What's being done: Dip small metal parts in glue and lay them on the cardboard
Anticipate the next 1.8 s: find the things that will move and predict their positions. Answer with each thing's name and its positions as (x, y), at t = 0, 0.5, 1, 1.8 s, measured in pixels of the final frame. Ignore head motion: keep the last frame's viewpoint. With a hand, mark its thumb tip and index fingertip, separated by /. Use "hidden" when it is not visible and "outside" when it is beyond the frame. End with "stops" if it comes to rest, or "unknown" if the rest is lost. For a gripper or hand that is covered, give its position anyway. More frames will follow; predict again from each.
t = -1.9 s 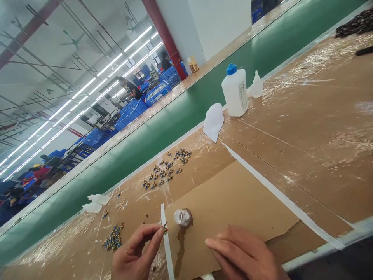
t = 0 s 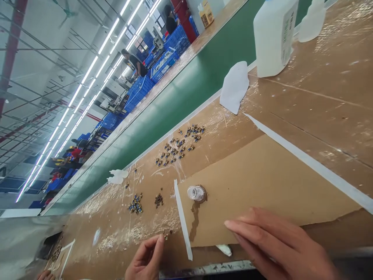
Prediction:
left hand: (166, 237)/(161, 237) (168, 232)/(163, 236) (168, 231)/(164, 234) (170, 230)/(167, 235)

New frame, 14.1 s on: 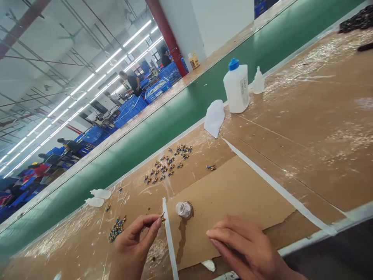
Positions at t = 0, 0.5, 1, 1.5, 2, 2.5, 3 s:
small metal part: (163, 218) (177, 204) (178, 203) (171, 211) (150, 264) (152, 259) (154, 256)
left hand: (160, 222)/(160, 220) (176, 207)/(174, 209) (178, 205)/(176, 210) (171, 214)/(167, 216) (150, 262)/(144, 270) (152, 256)/(148, 266) (150, 249)/(152, 263)

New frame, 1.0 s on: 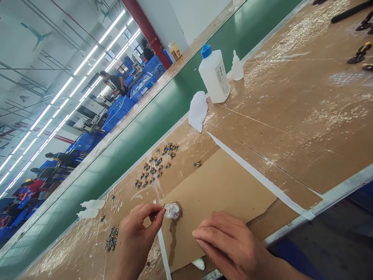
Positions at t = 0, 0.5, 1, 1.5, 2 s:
small metal part: (164, 207) (157, 217) (143, 272) (145, 266) (145, 264)
left hand: (164, 210)/(163, 214) (156, 221)/(154, 222) (142, 271)/(139, 278) (143, 264)/(142, 274) (140, 259)/(144, 272)

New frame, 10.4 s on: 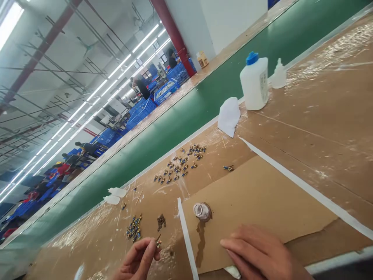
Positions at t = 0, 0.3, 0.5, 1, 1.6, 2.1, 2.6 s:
small metal part: hidden hidden (192, 208) (196, 204) (192, 210) (167, 258) (169, 257)

